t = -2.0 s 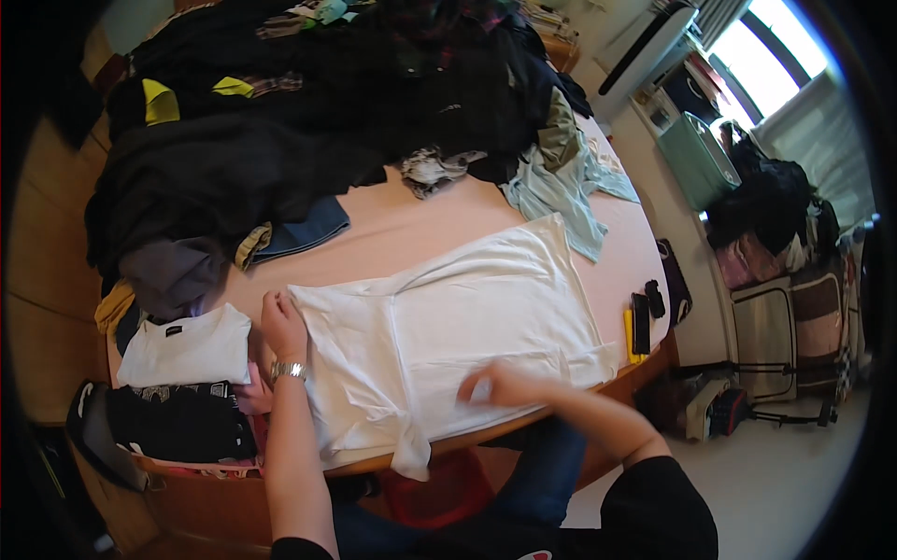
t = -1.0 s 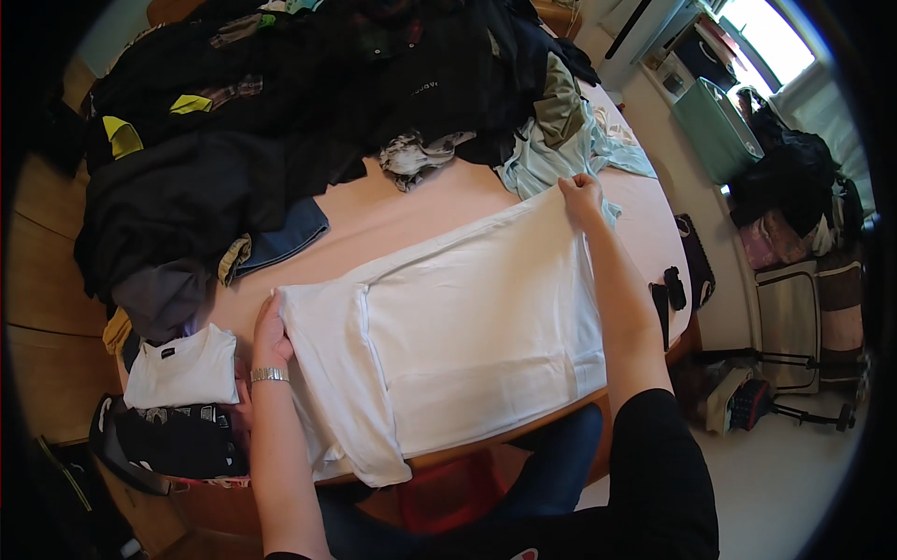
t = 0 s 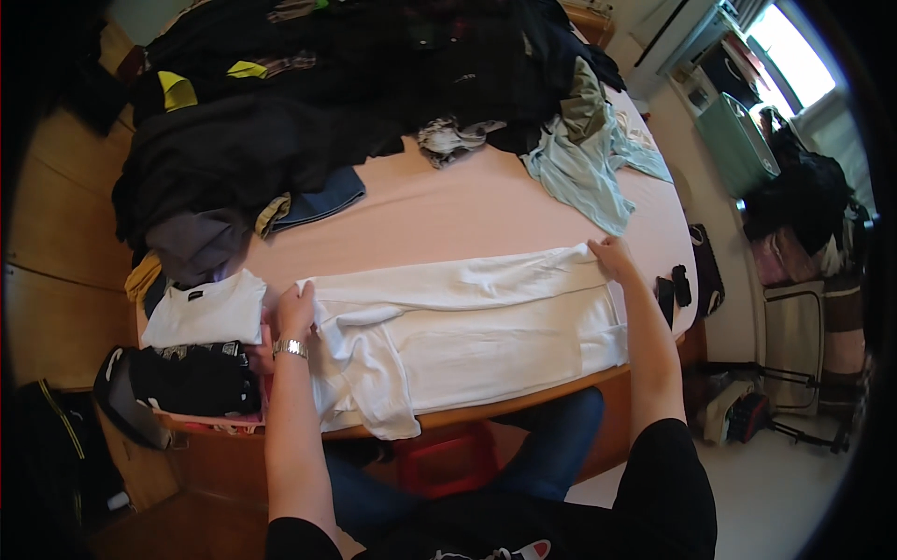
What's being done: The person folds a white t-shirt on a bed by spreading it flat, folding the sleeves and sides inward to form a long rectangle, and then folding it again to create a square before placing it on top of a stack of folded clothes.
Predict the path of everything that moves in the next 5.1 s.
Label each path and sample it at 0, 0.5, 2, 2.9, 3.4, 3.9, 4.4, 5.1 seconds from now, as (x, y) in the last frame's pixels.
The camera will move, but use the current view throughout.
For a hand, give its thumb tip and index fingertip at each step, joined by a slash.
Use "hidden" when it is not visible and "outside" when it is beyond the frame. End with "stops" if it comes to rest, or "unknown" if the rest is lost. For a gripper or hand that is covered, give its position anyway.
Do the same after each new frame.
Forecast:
white long-sleeved t-shirt: (467, 333) (446, 331) (449, 361) (466, 324) (468, 319) (482, 324) (491, 318) (509, 318)
left hand: (311, 283)/(312, 299) (306, 329)/(302, 331) (367, 333)/(377, 321) (358, 302)/(351, 303) (428, 336)/(422, 312) (431, 347)/(418, 303) (461, 325)/(464, 292) (562, 251)/(563, 237)
right hand: (588, 239)/(600, 250) (575, 254)/(592, 235) (380, 521)/(358, 500) (528, 278)/(535, 284) (532, 274)/(538, 279) (454, 327)/(455, 286) (625, 308)/(640, 300) (582, 356)/(579, 356)

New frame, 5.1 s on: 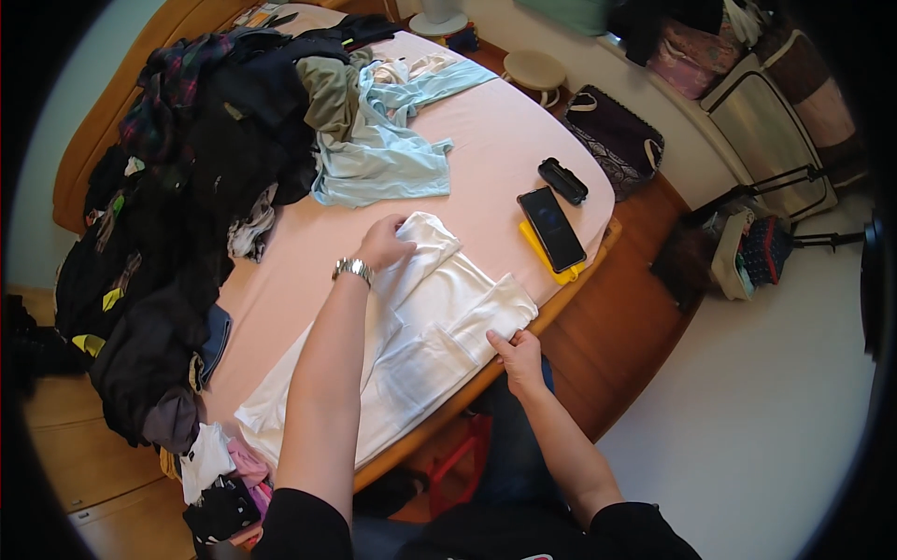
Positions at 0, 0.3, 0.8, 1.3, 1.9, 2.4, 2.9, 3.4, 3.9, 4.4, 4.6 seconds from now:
white long-sleeved t-shirt: (392, 343) (368, 360) (355, 367) (353, 374) (354, 376) (358, 384) (358, 382) (342, 393) (345, 388) (337, 391) (340, 383)
left hand: (412, 243)/(409, 228) (362, 264)/(366, 261) (335, 291)/(337, 292) (334, 299)/(341, 312) (334, 307)/(352, 304) (358, 319)/(366, 326) (354, 320)/(370, 325) (314, 475)/(305, 485) (308, 482)/(308, 484) (399, 370)/(387, 354) (393, 291)/(369, 286)
right hand: (491, 333)/(493, 331) (463, 373)/(458, 366) (447, 404)/(438, 392) (438, 405)/(425, 393) (420, 404)/(412, 389) (418, 417)/(416, 404) (412, 398)/(412, 391) (426, 411)/(413, 396) (425, 405)/(419, 398) (442, 369)/(455, 344) (447, 368)/(460, 353)

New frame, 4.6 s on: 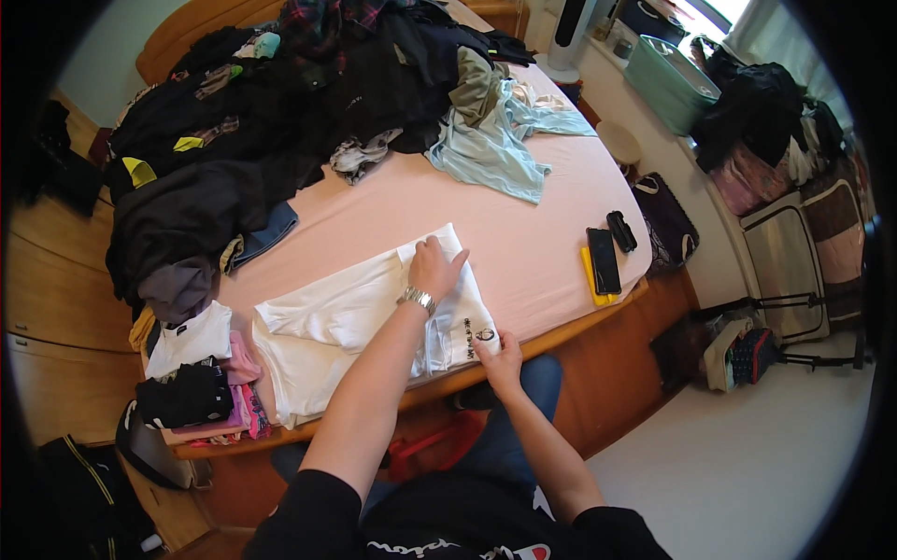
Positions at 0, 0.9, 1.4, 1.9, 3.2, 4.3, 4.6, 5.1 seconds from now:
white long-sleeved t-shirt: (376, 319) (377, 323) (357, 325) (356, 332) (356, 329) (344, 359) (355, 338) (372, 350)
left hand: (464, 257)/(442, 246) (384, 254)/(393, 257) (418, 296)/(407, 268) (441, 275)/(416, 262) (401, 282)/(375, 263) (334, 319)/(325, 283) (313, 339)/(304, 322) (323, 385)/(316, 374)
right hand: (476, 341)/(488, 335) (427, 380)/(424, 372) (405, 350)/(415, 316) (441, 364)/(462, 339) (411, 377)/(425, 355) (373, 400)/(389, 379) (423, 362)/(419, 344) (438, 341)/(444, 318)

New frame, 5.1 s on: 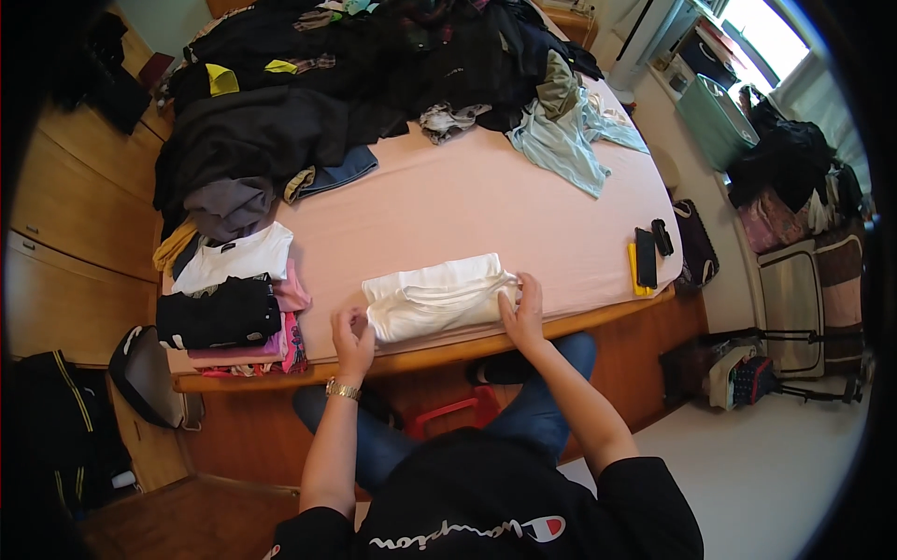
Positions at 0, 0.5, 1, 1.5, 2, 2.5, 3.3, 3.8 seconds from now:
white long-sleeved t-shirt: (437, 297) (442, 298) (439, 294) (434, 294) (435, 292) (448, 285) (220, 309) (205, 312)
left hand: (378, 324)/(373, 311) (394, 308)/(382, 310) (381, 291)/(376, 298) (404, 302)/(399, 296) (431, 300)/(407, 267) (387, 289)/(385, 290) (176, 297)/(175, 300) (194, 289)/(182, 279)
right hand: (501, 299)/(510, 279) (509, 291)/(513, 293) (501, 263)/(505, 263) (503, 260)/(508, 264) (479, 284)/(482, 248) (496, 276)/(498, 264) (251, 289)/(274, 248) (225, 305)/(212, 257)

